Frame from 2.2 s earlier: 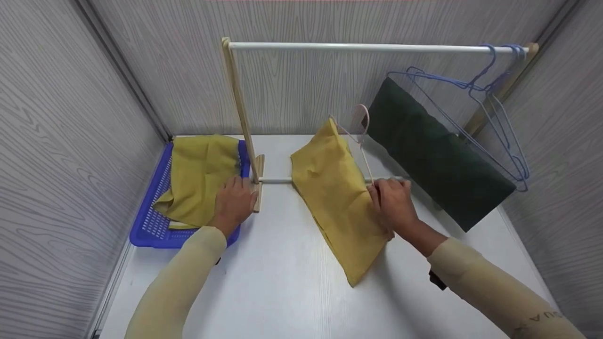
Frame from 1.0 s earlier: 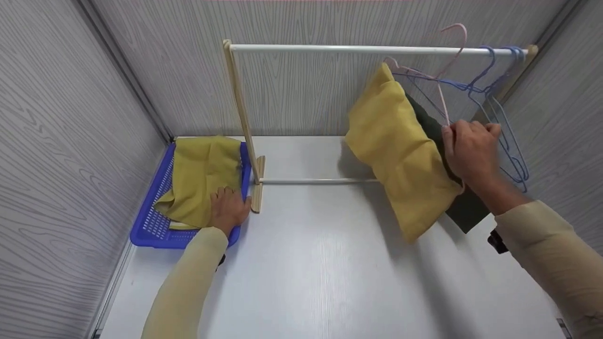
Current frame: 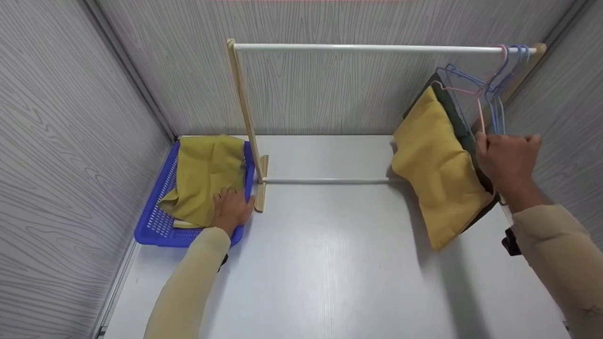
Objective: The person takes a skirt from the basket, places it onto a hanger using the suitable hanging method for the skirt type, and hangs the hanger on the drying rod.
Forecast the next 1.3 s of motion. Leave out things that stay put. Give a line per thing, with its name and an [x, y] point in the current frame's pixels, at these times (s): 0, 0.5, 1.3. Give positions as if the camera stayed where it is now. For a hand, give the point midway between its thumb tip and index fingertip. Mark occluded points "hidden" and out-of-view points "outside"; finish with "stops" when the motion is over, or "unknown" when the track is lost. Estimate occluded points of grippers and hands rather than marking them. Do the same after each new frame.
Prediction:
left hand: [245, 191] [215, 185] [179, 212]

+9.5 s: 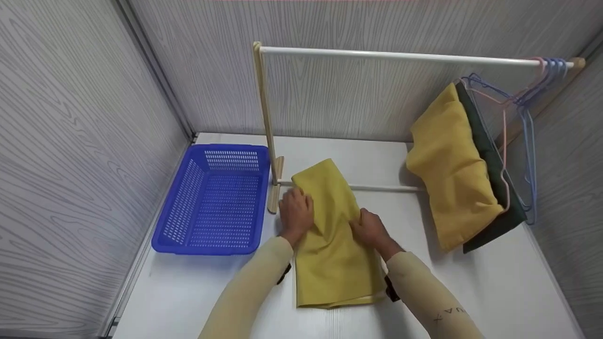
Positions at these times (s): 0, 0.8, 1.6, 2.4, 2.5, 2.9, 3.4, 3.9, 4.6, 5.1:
olive-yellow skirt: [334, 237] [337, 246] [335, 256] [336, 256] [336, 256] [337, 249] [335, 256] [333, 260] [324, 238] [334, 206]
left hand: [303, 192] [328, 200] [323, 213] [329, 203] [322, 202] [316, 186] [324, 182] [318, 181] [284, 164] [289, 138]
right hand: [351, 217] [359, 201] [353, 197] [353, 195] [355, 194] [369, 203] [344, 206] [365, 196] [390, 184] [406, 157]

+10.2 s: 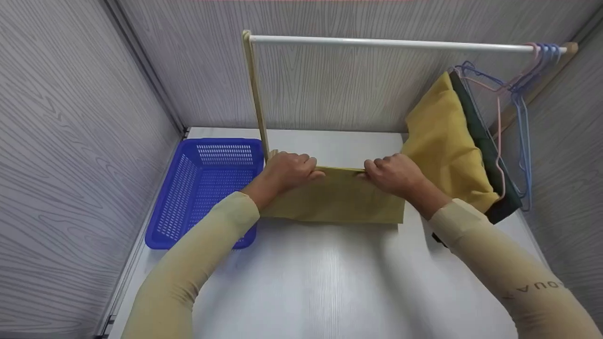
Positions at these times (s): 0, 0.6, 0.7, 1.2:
left hand: [311, 168] [293, 165] [291, 163] unknown
right hand: [364, 170] [383, 170] [385, 170] unknown

